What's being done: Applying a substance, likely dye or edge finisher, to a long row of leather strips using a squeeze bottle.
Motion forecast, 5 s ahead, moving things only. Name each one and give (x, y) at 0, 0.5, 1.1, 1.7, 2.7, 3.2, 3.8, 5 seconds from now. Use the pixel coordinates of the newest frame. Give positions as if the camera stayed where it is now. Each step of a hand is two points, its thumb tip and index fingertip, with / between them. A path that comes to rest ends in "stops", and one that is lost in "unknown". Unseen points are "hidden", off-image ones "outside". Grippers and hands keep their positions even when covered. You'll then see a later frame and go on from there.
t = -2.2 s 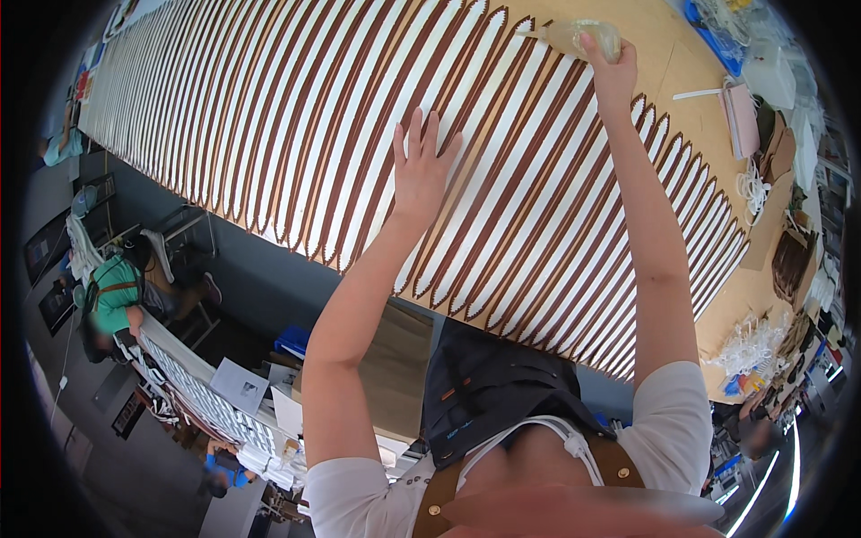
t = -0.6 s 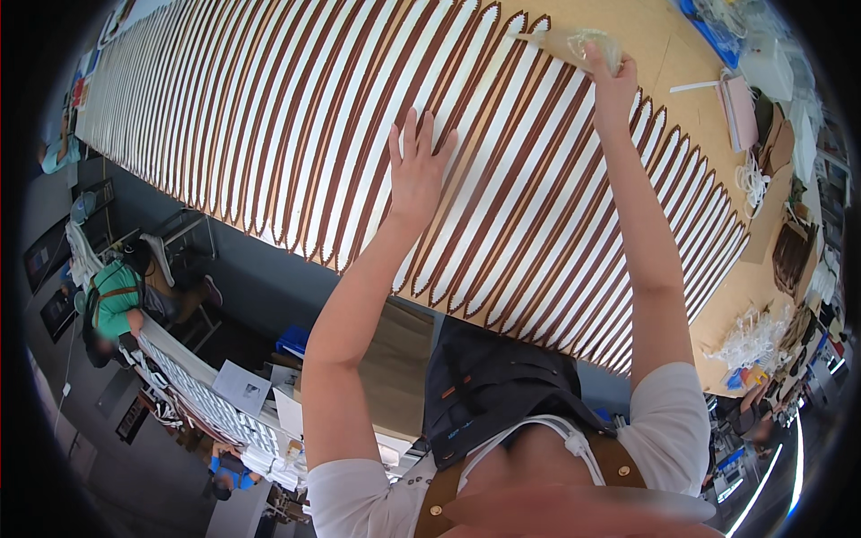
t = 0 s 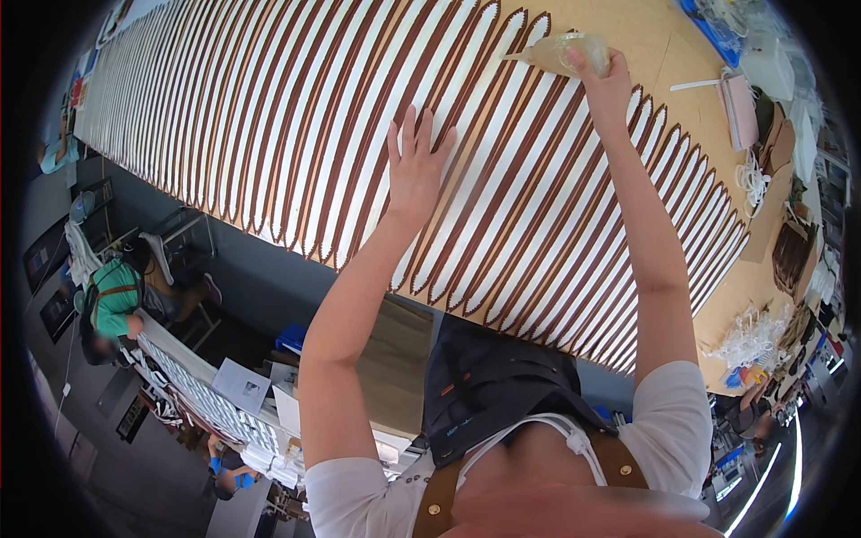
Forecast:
translucent squeeze bottle: (562, 55) (540, 93) (564, 75) (597, 42) (564, 92) (579, 72) (603, 44) (593, 65)
left hand: (425, 158)/(450, 130) (425, 158)/(450, 130) (447, 161)/(455, 130) (465, 170)/(454, 130) stops
right hand: (567, 49)/(595, 53) (538, 92)/(565, 82) (577, 66)/(571, 65) (604, 40)/(623, 39) (569, 90)/(586, 80) (587, 67)/(604, 62) (608, 42)/(627, 47) (600, 64)/(619, 62)

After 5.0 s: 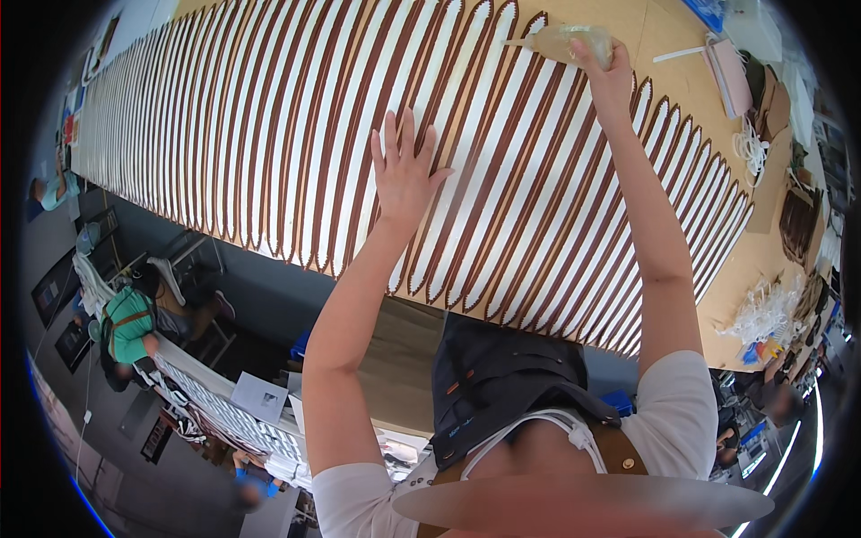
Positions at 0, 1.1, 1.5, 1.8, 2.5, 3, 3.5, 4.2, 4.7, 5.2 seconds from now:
translucent squeeze bottle: (568, 44) (586, 49) (570, 83) (588, 66) (597, 49) (580, 87) (589, 81) (618, 58) (611, 57) (594, 94)
left hand: (449, 167)/(434, 129) (439, 171)/(477, 149) (439, 172)/(477, 150) unknown
right hand: (574, 42)/(595, 39) (592, 47)/(610, 45) (574, 82)/(593, 72) (596, 69)/(608, 61) (602, 46)/(623, 45) (581, 85)/(603, 77) (598, 82)/(616, 77) (632, 59)/(644, 52) (620, 58)/(642, 49) (598, 94)/(617, 77)

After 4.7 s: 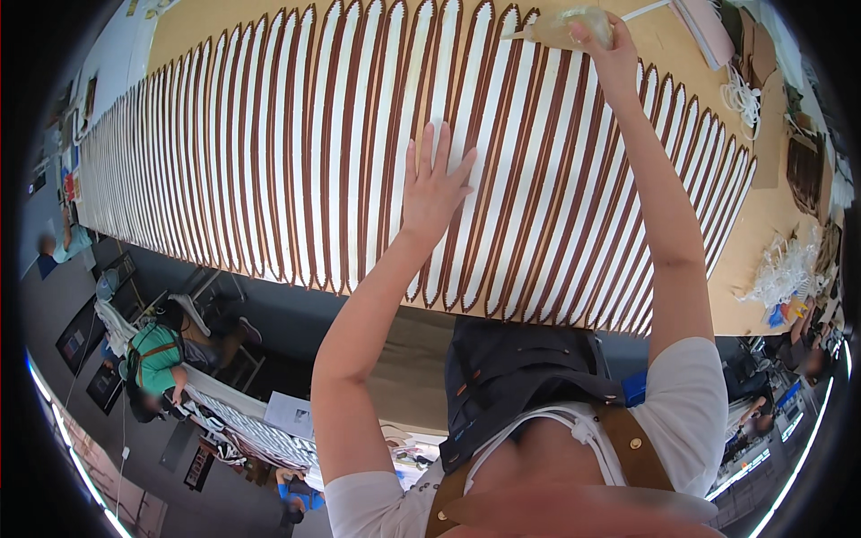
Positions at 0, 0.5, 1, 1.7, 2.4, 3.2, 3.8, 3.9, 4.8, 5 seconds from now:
translucent squeeze bottle: (568, 28) (555, 71) (566, 53) (578, 29) (558, 86) (600, 37) (586, 42) (584, 48) (578, 71) (597, 50)
right hand: (576, 28)/(600, 13) (557, 70)/(578, 48) (571, 54)/(595, 41) (589, 25)/(612, 14) (560, 82)/(577, 59) (615, 38)/(618, 27) (598, 37)/(616, 26) (597, 42)/(616, 31) (586, 66)/(602, 52) (600, 53)/(610, 42)

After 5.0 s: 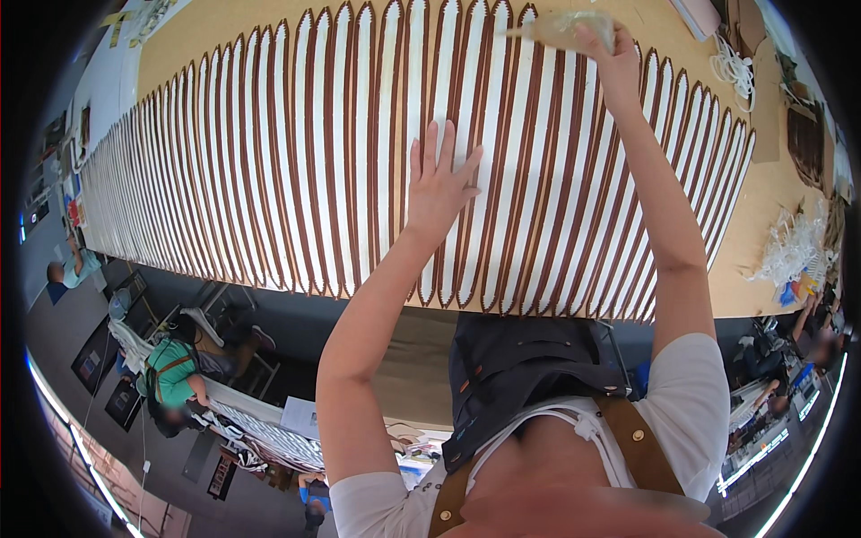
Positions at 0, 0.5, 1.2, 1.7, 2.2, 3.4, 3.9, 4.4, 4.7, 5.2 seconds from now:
translucent squeeze bottle: (570, 31) (567, 19) (567, 59) (561, 75) (591, 22) (590, 53) (597, 38) (593, 35) (585, 70) (597, 50)
right hand: (572, 33)/(584, 21) (575, 14)/(600, 1) (565, 63)/(583, 43) (572, 64)/(578, 47) (601, 20)/(623, 11) (599, 56)/(614, 40) (606, 40)/(622, 29) (602, 32)/(628, 21) (590, 66)/(607, 50) (604, 51)/(623, 35)

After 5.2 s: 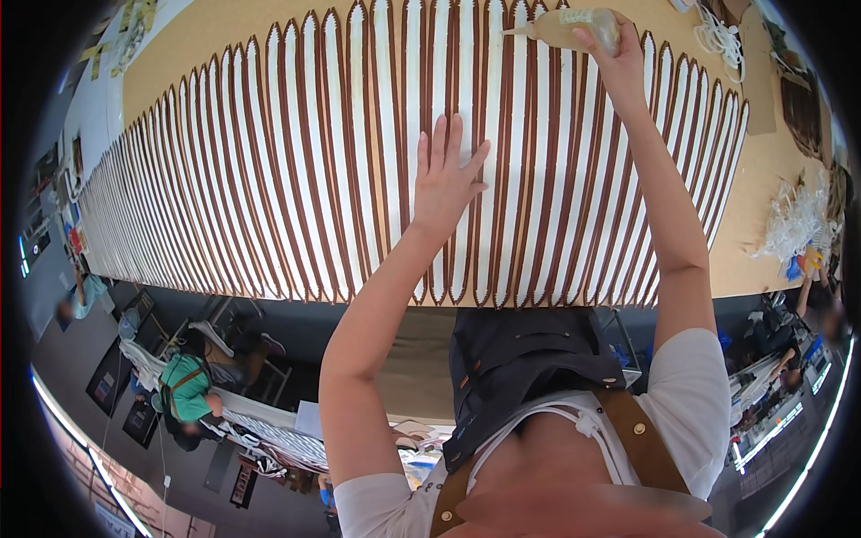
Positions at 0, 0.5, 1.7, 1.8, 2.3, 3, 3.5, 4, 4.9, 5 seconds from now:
translucent squeeze bottle: (573, 30) (590, 30) (577, 73) (586, 53) (598, 32) (590, 41) (590, 65) (588, 69) (602, 42) (603, 51)
left hand: (484, 185)/(491, 142) (494, 189)/(502, 141) (502, 194)/(515, 147) (502, 194)/(516, 147) (502, 193)/(515, 146) (502, 193)/(514, 146) (501, 194)/(514, 147) (507, 194)/(516, 146) (524, 192)/(536, 147) (524, 192)/(536, 147)
right hand: (579, 31)/(600, 12) (608, 24)/(603, 15) (580, 69)/(592, 47) (590, 58)/(603, 38) (601, 36)/(613, 19) (599, 36)/(622, 21) (592, 67)/(603, 45) (603, 60)/(609, 40) (613, 39)/(638, 21) (612, 47)/(631, 28)

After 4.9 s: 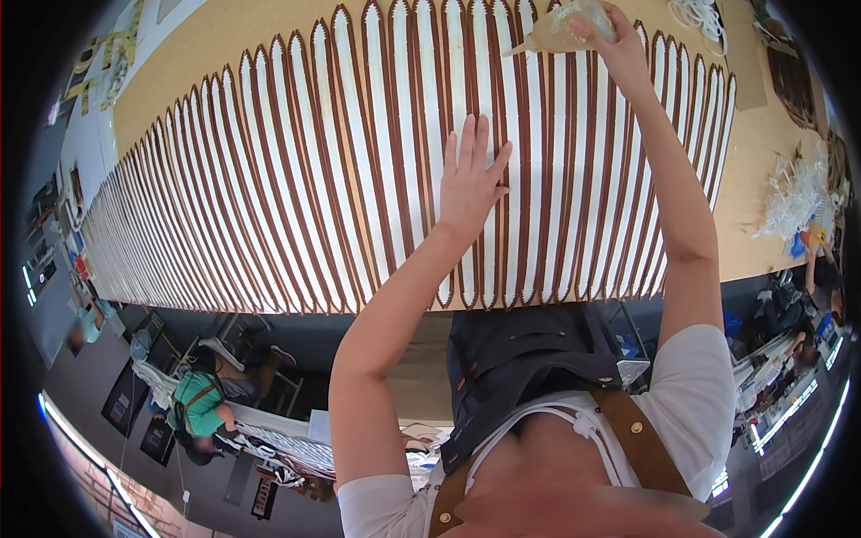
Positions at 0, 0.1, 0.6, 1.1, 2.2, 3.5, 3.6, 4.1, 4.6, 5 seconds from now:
translucent squeeze bottle: (569, 28) (571, 38) (576, 33) (574, 37) (575, 74) (591, 7) (587, 5) (584, 17) (588, 70) (588, 27)
left hand: (504, 190)/(511, 145) (505, 190)/(511, 145) (505, 190)/(512, 144) (505, 191)/(512, 145) (503, 190)/(510, 144) (527, 186)/(529, 142) stops
right hand: (580, 24)/(606, 2) (578, 33)/(599, 11) (585, 36)/(599, 13) (583, 36)/(599, 15) (580, 71)/(589, 45) (599, 6)/outside (592, 4)/outside (590, 14)/outside (589, 70)/(596, 39) (594, 32)/(607, 9)

